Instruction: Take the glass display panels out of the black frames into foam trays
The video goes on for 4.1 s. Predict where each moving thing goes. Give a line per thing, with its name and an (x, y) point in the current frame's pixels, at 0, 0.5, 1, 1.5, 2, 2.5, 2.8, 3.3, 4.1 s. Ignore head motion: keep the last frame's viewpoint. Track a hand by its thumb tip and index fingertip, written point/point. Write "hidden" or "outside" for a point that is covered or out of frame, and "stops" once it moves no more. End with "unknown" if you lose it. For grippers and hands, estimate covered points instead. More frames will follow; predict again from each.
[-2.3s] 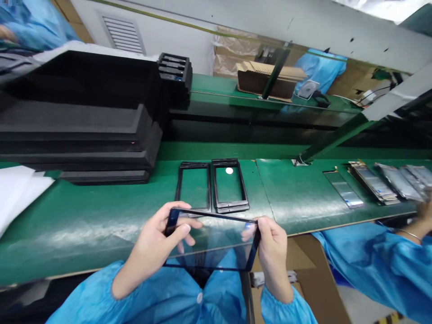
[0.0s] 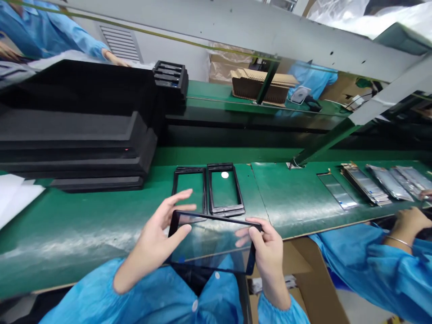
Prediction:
glass panel in black frame: (213, 242) (215, 236) (188, 210) (52, 105) (69, 117) stops
black-bordered glass panel: (337, 191) (337, 191) (337, 191) (337, 191) (337, 191) (314, 203) (300, 211) (279, 220) (215, 248)
thin black plastic frame: (190, 190) (190, 190) (190, 190) (190, 190) (190, 190) (183, 195) (184, 200) (204, 228) (214, 244)
left hand: (193, 220)/(193, 201) (192, 217)/(198, 197) (139, 208)/(141, 184) outside (149, 161)/(157, 155) (173, 175)/(173, 170) (172, 176)/(168, 168) (190, 210)/(192, 192) (190, 224)/(193, 202)
right hand: (249, 224)/(245, 222) (250, 220)/(247, 215) (216, 200)/(216, 192) (235, 206)/(233, 198) (285, 202)/(282, 200) unknown

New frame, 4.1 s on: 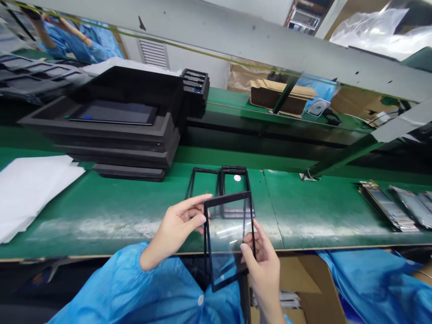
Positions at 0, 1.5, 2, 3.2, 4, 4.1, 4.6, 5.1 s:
black-bordered glass panel: (230, 240) (236, 251) (241, 252) (235, 236) (222, 249) (215, 251) (228, 253) (232, 252)
thin black plastic frame: (227, 238) (230, 252) (233, 254) (229, 238) (221, 250) (214, 252) (226, 254) (229, 253)
left hand: (209, 215)/(211, 197) (214, 225)/(217, 209) (214, 228)/(218, 210) (207, 219)/(199, 204) (225, 229)/(236, 227) (229, 232)/(242, 226) (223, 222)/(226, 216) (228, 241)/(237, 219)
right hand: (244, 243)/(253, 222) (260, 220)/(255, 208) (255, 221)/(251, 219) (275, 223)/(262, 235) (254, 235)/(248, 229) (249, 235)/(240, 226) (261, 220)/(245, 228) (246, 223)/(239, 225)

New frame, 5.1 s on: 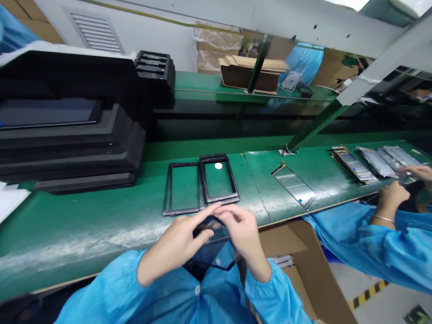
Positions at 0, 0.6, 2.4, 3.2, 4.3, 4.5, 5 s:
black-bordered glass panel: (211, 245) (215, 238) (47, 108) (41, 111) stops
thin black plastic frame: (211, 245) (215, 238) (46, 109) (41, 112) stops
black-bordered glass panel: (294, 186) (294, 186) (294, 186) (277, 214) (213, 241) (213, 237) (205, 240)
thin black plastic frame: (184, 187) (184, 187) (184, 187) (176, 201) (210, 233) (212, 234) (215, 235)
left hand: (209, 233)/(218, 209) (199, 215)/(205, 200) outside (162, 176)/(159, 168) (185, 215)/(187, 198) stops
right hand: (225, 211)/(219, 215) (245, 217)/(242, 215) (277, 189)/(276, 186) (288, 228)/(285, 222) (232, 228)/(237, 212) (230, 230)/(238, 211) (229, 231)/(237, 212)

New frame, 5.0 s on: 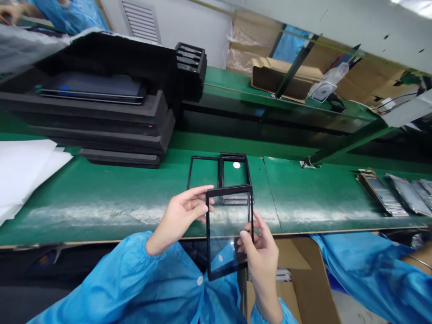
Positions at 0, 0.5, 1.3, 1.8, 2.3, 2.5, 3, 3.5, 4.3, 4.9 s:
black-bordered glass panel: (229, 232) (229, 231) (226, 244) (219, 229) (221, 229) (222, 232) (217, 238) (220, 242) (223, 232) (217, 239)
thin black plastic frame: (228, 230) (230, 230) (225, 244) (218, 229) (220, 229) (221, 232) (216, 239) (219, 243) (223, 232) (217, 238)
left hand: (211, 205)/(212, 187) (213, 206)/(213, 191) (213, 221)/(216, 203) (206, 209)/(200, 198) (203, 208)/(198, 196) (211, 211)/(218, 197) (220, 219)/(228, 217) (219, 214)/(223, 211) (207, 206)/(205, 199) (222, 222)/(233, 221)
right hand: (244, 230)/(252, 213) (245, 230)/(254, 213) (247, 213)/(244, 210) (264, 213)/(252, 226) (265, 219)/(257, 215) (259, 221)/(254, 217) (249, 221)/(245, 217) (262, 213)/(244, 220) (277, 215)/(261, 210) (255, 231)/(253, 219)

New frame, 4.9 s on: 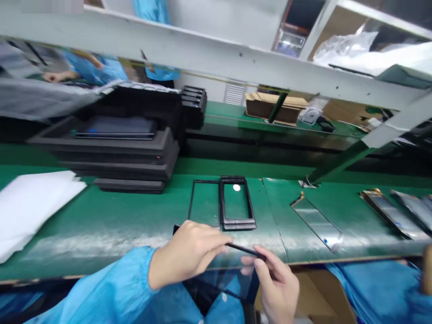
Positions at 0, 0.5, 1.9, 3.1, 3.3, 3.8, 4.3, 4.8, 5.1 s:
black-bordered glass panel: (219, 265) (121, 127) (117, 128) stops
thin black plastic frame: (219, 265) (120, 128) (117, 129) stops
black-bordered glass panel: (317, 223) (317, 223) hidden (223, 263) (222, 266) (225, 256) (221, 256) (222, 254) (218, 259)
thin black plastic frame: (205, 205) (205, 205) (197, 217) (216, 244) (216, 242) (217, 247) (223, 254) (224, 253) (221, 261)
left hand: (223, 246)/(234, 246) (101, 117)/(109, 119) (191, 193)/(193, 184) (196, 226)/(197, 208) (196, 225)/(197, 208) (198, 226)/(200, 210) (200, 228)/(202, 210) (200, 227)/(202, 209) (203, 232)/(204, 215)
right hand: (256, 256)/(254, 243) (269, 237)/(270, 220) unknown

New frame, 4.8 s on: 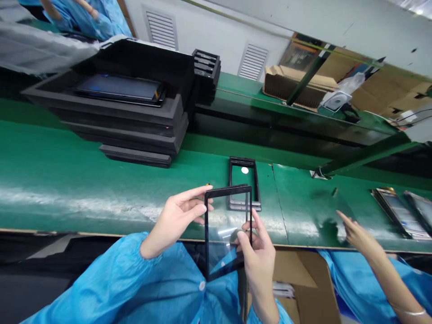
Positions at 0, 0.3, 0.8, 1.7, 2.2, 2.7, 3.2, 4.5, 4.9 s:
black-bordered glass panel: (229, 232) (226, 238) (229, 246) (224, 233) (225, 233) (215, 242) (224, 244) (222, 232) (200, 196)
thin black plastic frame: (227, 230) (226, 238) (229, 246) (224, 233) (225, 233) (215, 242) (224, 244) (222, 232) (200, 196)
left hand: (209, 205)/(210, 187) (212, 210)/(213, 194) (212, 221)/(214, 205) (208, 213)/(201, 198) (209, 211)/(212, 192) (224, 223)/(235, 217) (219, 213)/(222, 208) (221, 210)/(228, 208) (159, 170)/(157, 146)
right hand: (241, 229)/(251, 210) (251, 227)/(263, 208) (260, 215)/(253, 212) (272, 219)/(258, 228) (262, 225)/(258, 219) (248, 229)/(240, 213) (266, 212)/(249, 226) (258, 219)/(254, 215) (241, 184)/(239, 178)

